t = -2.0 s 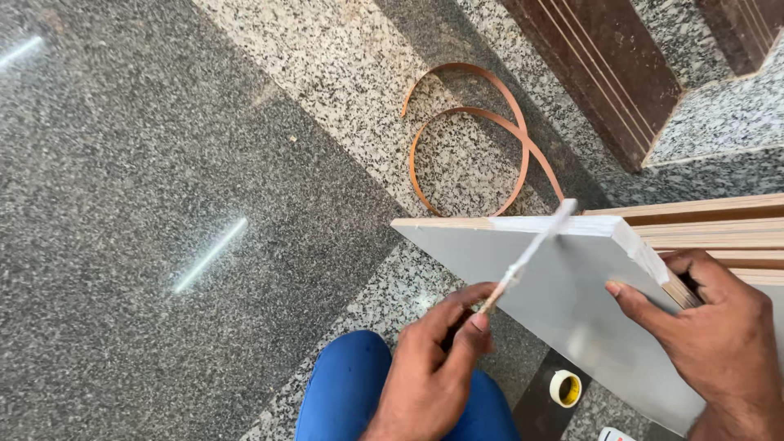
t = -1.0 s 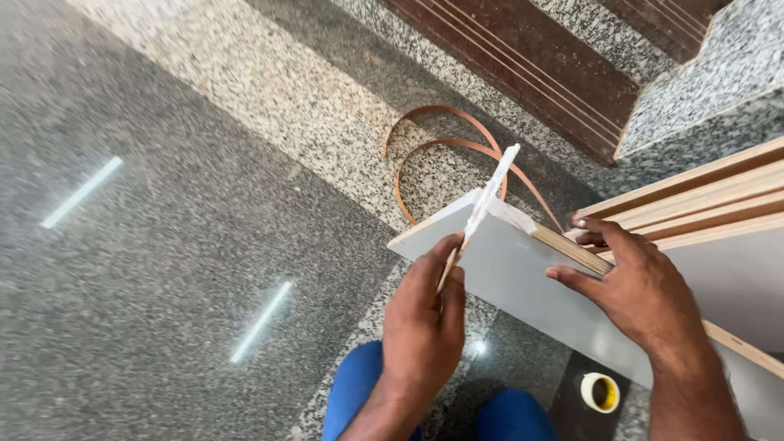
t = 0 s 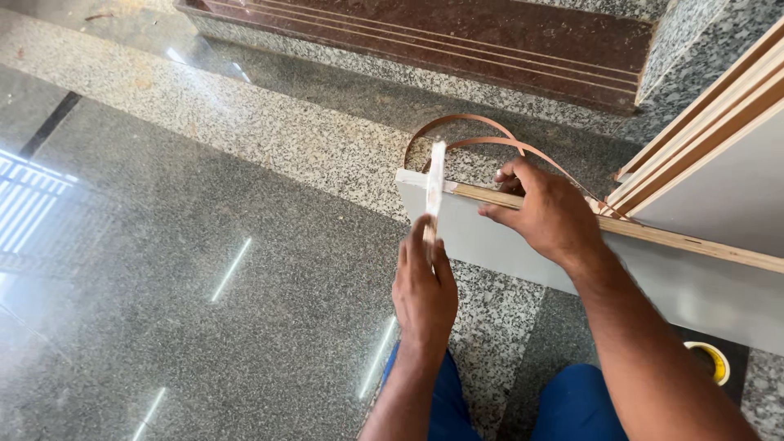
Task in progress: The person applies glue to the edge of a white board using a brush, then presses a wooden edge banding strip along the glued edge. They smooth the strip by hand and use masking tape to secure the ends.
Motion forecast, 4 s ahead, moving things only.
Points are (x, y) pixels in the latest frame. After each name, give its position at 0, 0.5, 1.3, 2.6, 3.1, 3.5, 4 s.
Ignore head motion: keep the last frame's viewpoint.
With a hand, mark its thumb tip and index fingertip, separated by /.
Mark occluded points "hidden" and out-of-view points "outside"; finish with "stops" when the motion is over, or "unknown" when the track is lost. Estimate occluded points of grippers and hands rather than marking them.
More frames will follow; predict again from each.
wooden glue spreader stick: (434, 196) (408, 199) (394, 191) (410, 215) (456, 216) (433, 216) (430, 196)
left hand: (438, 242)/(426, 218) (406, 236)/(399, 214) (388, 235)/(384, 211) (406, 266)/(401, 243) (454, 257)/(444, 233) (431, 254)/(425, 234) (416, 226)/(411, 205)
right hand: (477, 212)/(502, 178) (549, 172)/(551, 133) (558, 159)/(559, 132) (558, 173)/(569, 155) (564, 178)/(573, 157) (580, 168)/(582, 153) (583, 166)/(587, 152)

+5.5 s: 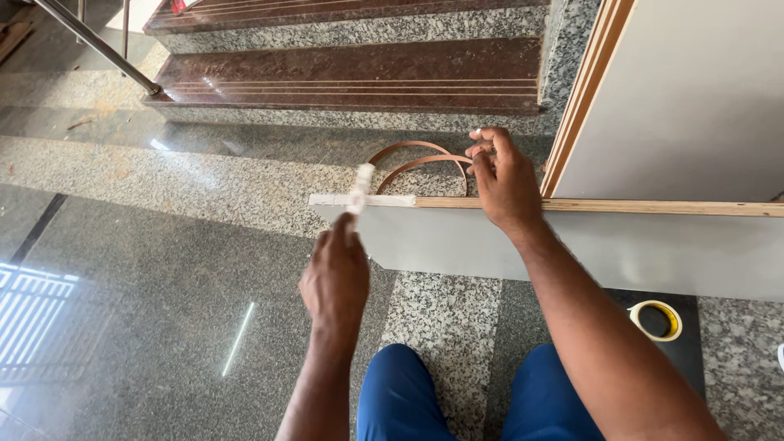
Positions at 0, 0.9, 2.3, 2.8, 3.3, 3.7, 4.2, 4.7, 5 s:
wooden glue spreader stick: (355, 203) (411, 195) outside outside outside outside outside (323, 248) (364, 231)
left hand: (347, 237)/(340, 219) (400, 243)/(394, 237) outside (763, 335)/(769, 337) (766, 344)/(757, 332) (766, 349)/(762, 347) outside (331, 293)/(328, 263) (369, 277)/(356, 255)
right hand: (476, 149)/(477, 135) (474, 224)/(521, 174) unknown

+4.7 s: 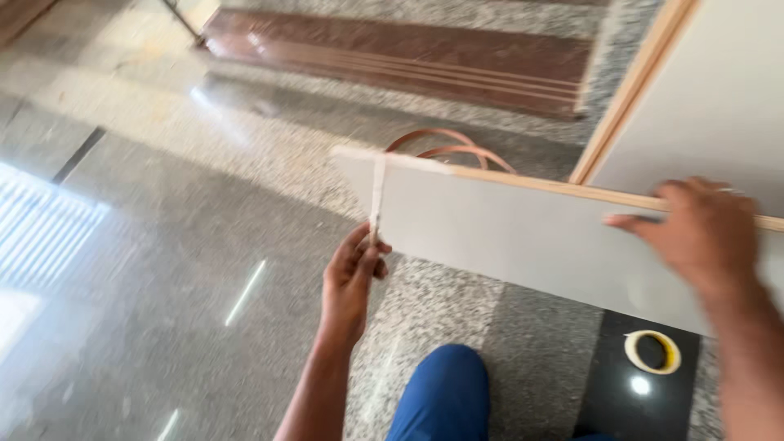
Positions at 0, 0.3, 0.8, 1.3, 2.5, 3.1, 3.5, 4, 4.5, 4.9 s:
wooden glue spreader stick: (376, 206) (412, 197) (422, 199) (475, 212) (435, 203) (417, 189) (447, 215) (448, 191) (483, 234) (446, 197)
left hand: (379, 248)/(378, 221) (411, 241)/(401, 218) (434, 232)/(418, 217) (478, 258)/(466, 240) (436, 240)/(428, 222) (412, 222)/(407, 209) (450, 250)/(441, 235) (438, 226)/(435, 213) (468, 268)/(470, 255) (434, 231)/(432, 216)
right hand: (609, 232)/(666, 205) (607, 247)/(651, 219) (578, 219)/(617, 210) (577, 216)/(620, 217) (560, 217)/(592, 208) (558, 217)/(589, 207) stops

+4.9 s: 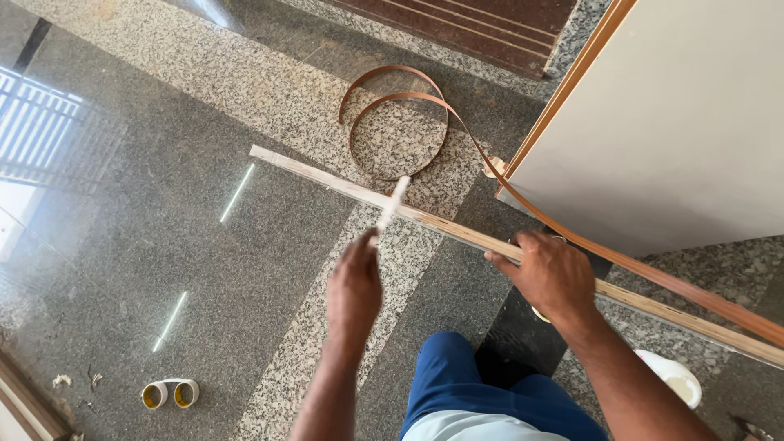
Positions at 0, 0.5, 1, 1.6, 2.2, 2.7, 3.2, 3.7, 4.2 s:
wooden glue spreader stick: (388, 213) (436, 263) (418, 232) (401, 237) (465, 249) (436, 240) (542, 279) (511, 259) (514, 280)
left hand: (371, 251)/(372, 232) (414, 289)/(412, 273) (394, 272)/(396, 251) (395, 279)/(393, 259) (465, 283)/(452, 262) (425, 283)/(423, 260) (534, 317)/(526, 291) (496, 305)/(493, 284) (507, 330)/(502, 306)
right hand: (486, 257)/(521, 249) (500, 264)/(528, 253) (521, 276)/(552, 265) (523, 276)/(555, 264) (557, 282)/(583, 254) (630, 324)/(668, 301) (647, 319)/(686, 304) (653, 318)/(693, 302) (656, 318)/(698, 305)

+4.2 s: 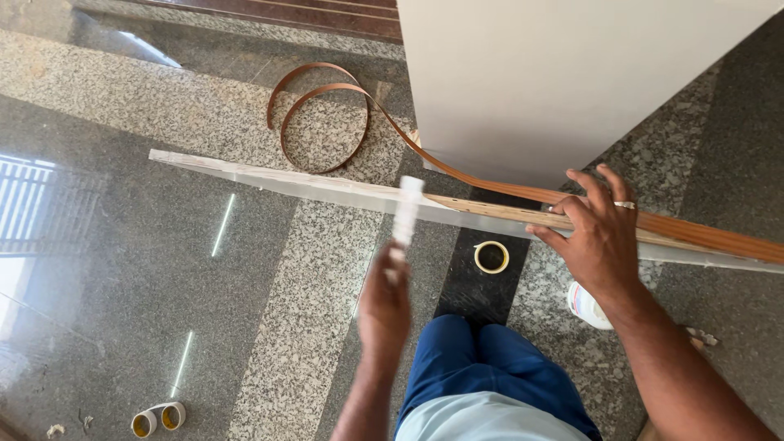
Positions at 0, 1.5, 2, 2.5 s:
wooden glue spreader stick: (403, 224) (503, 255) (508, 239) (524, 251)
left hand: (401, 268)/(399, 250) (490, 297)/(485, 272) (513, 280)/(496, 253) (523, 299)/(514, 275)
right hand: (528, 235)/(559, 216) (566, 248)/(595, 229) (580, 252)/(613, 231) (634, 257)/(688, 204)

